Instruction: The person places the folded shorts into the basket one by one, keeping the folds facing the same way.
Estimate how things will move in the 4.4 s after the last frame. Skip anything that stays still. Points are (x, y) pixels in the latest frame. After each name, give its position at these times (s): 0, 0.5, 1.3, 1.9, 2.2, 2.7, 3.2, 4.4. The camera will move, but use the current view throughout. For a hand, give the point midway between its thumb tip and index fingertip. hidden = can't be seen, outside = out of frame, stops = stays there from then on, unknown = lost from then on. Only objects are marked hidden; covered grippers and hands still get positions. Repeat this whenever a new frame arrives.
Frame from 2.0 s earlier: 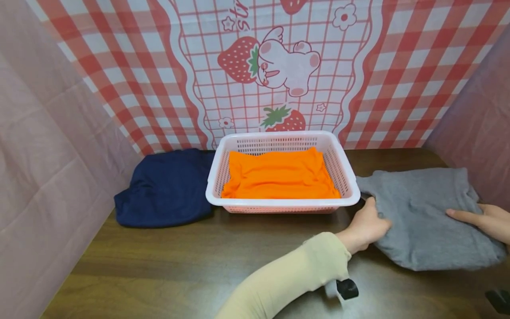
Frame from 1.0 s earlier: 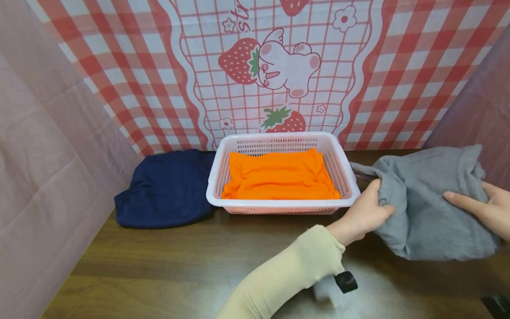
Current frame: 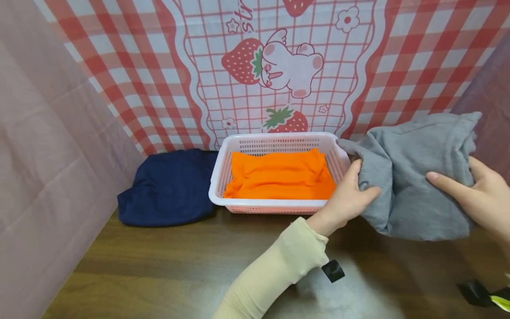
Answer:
folded gray shorts: (417, 177) (394, 173) (351, 163) (320, 158) (304, 155) (286, 154) (281, 154) (276, 153)
left hand: (379, 170) (358, 165) (322, 156) (289, 150) (273, 147) (254, 144) (249, 146) (240, 149)
right hand: (435, 167) (411, 160) (369, 150) (341, 142) (329, 141) (317, 140) (310, 143) (308, 141)

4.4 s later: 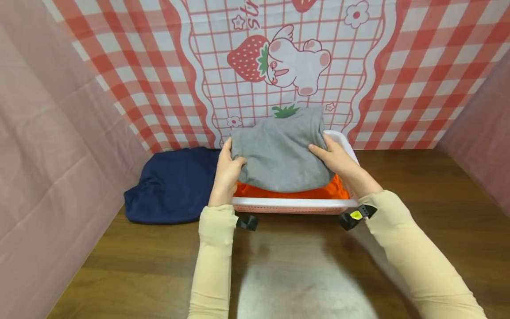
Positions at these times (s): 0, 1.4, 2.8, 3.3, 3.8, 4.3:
folded gray shorts: (281, 152) (287, 168) stops
left hand: (245, 148) (248, 170) (257, 167) (272, 181) (272, 185) (272, 193)
right hand: (315, 140) (328, 166) (328, 146) unknown

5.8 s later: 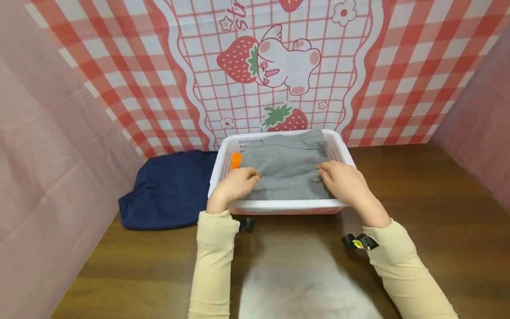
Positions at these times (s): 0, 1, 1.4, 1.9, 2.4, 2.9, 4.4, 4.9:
folded navy blue shorts: (170, 191) (170, 191) (170, 191) (170, 191) (170, 191) (168, 187) (166, 194) (164, 200)
left hand: (266, 175) (203, 158) (177, 163) (162, 168) (153, 179) (149, 186) (142, 209) (134, 217)
right hand: (320, 170) (273, 169) (244, 179) (207, 208) (198, 213) (202, 209) (206, 218) (207, 224)

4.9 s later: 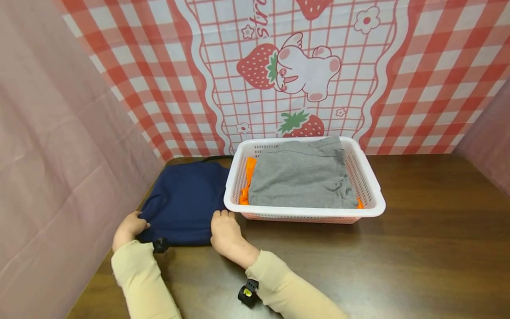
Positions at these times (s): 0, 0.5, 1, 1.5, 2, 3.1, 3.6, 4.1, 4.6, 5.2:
folded navy blue shorts: (186, 204) (185, 207) (189, 207) (188, 214) (187, 215) (182, 219) (176, 218) (166, 215) (174, 209) (211, 181)
right hand: (222, 227) (224, 221) (227, 219) (222, 224) (216, 226) (208, 223) (204, 211) (202, 199) (231, 171) (260, 153)

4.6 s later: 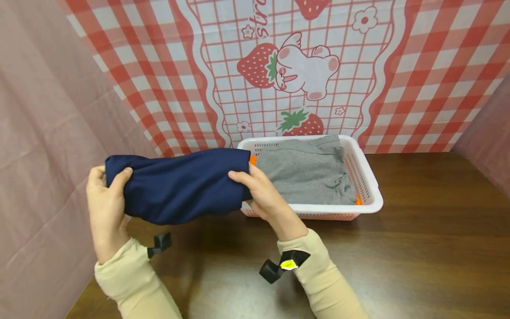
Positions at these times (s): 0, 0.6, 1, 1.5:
folded navy blue shorts: (180, 186) (205, 169) (227, 151) (257, 123)
left hand: (133, 167) (155, 151) (177, 131) (198, 105)
right hand: (232, 168) (260, 150) (281, 131) (313, 107)

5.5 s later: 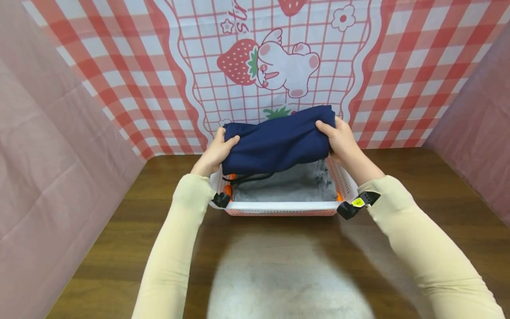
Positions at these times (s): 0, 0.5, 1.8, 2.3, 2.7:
folded navy blue shorts: (278, 144) (280, 158) (283, 165) stops
left hand: (240, 136) (242, 147) (252, 181) (260, 180) (259, 183)
right hand: (319, 120) (325, 140) (324, 172) (319, 166) (320, 175)

